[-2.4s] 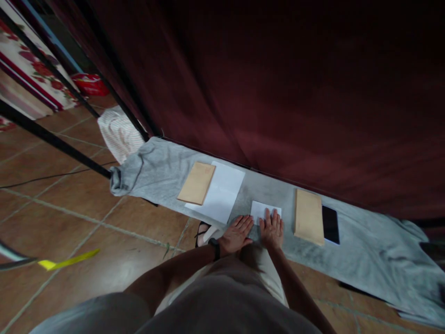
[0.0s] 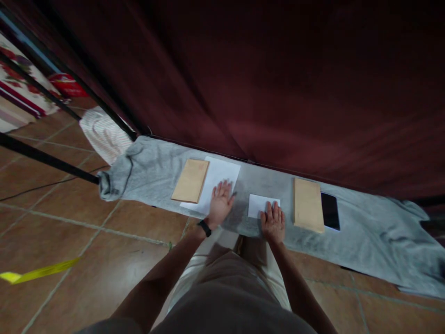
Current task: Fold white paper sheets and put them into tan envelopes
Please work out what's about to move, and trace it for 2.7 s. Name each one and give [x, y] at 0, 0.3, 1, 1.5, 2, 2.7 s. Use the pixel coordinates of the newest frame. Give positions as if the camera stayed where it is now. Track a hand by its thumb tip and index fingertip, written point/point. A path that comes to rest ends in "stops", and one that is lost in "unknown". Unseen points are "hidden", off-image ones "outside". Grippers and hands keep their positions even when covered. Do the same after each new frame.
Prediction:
tan envelope: [191, 180] [194, 179] [197, 178] [199, 177] [219, 193] [223, 195]
left hand: [232, 196]/[228, 185] [193, 183]/[179, 176] unknown

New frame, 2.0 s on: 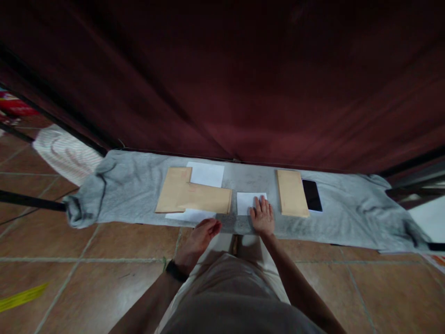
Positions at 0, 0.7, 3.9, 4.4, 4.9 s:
tan envelope: [204, 198] [209, 199] [274, 248] [277, 241] [286, 258]
left hand: [216, 219]/[215, 220] [214, 218]/[222, 192] [251, 203]/[263, 196] [242, 196]/[260, 190] [273, 199]/[269, 207]
right hand: [252, 210]/[256, 198] [252, 209]/[256, 198] [250, 200]/[252, 191] [235, 197]/[261, 190] [239, 199]/[242, 187]

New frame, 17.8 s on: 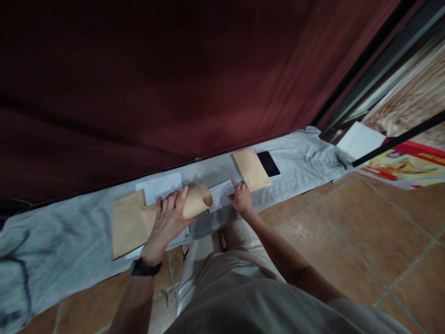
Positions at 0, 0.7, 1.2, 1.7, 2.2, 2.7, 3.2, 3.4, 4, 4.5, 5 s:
tan envelope: [182, 206] [188, 213] [191, 212] [194, 212] [197, 213] [199, 207] [206, 202] [207, 202] [214, 202] stops
folded white paper: [221, 195] [224, 192] [228, 203] [230, 201] [230, 201] [230, 202] [225, 205] [228, 208] [231, 207] [235, 207] [238, 209]
left hand: [194, 216]/[186, 188] [197, 223]/[192, 197] [202, 221]/[198, 195] [205, 223]/[204, 196] [208, 225]/[207, 196] [211, 218]/[208, 194] [216, 214]/[206, 190] [218, 216]/[209, 191] [222, 215]/[220, 191] [226, 215]/[227, 191] [223, 214]/[230, 194]
right hand: [231, 196]/[237, 189] [237, 194]/[235, 191] [246, 202]/[239, 199] [245, 198]/[238, 196] [246, 198]/[240, 194] [244, 203]/[239, 203] [242, 213]/[234, 208] [244, 212]/[236, 210] [241, 209]/[235, 208] [243, 209]/[239, 205] [240, 209]/[241, 205]

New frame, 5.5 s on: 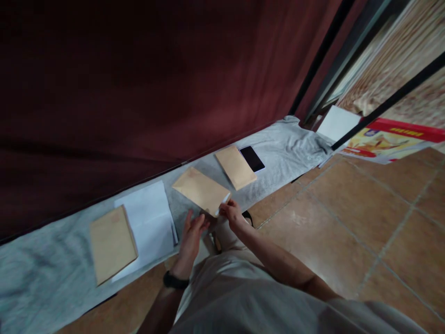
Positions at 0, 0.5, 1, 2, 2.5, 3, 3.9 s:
tan envelope: [201, 191] [199, 193] [193, 192] stops
folded white paper: [224, 202] [211, 208] hidden hidden hidden hidden hidden
left hand: [205, 215]/[194, 208] [205, 216]/[190, 205] [195, 221]/[193, 208] [192, 223]/[199, 212] [206, 195]/[205, 183] [200, 181]/[201, 171] [207, 200]/[207, 189]
right hand: [219, 205]/[220, 203] [214, 207]/[217, 209] [212, 210]/[206, 202] stops

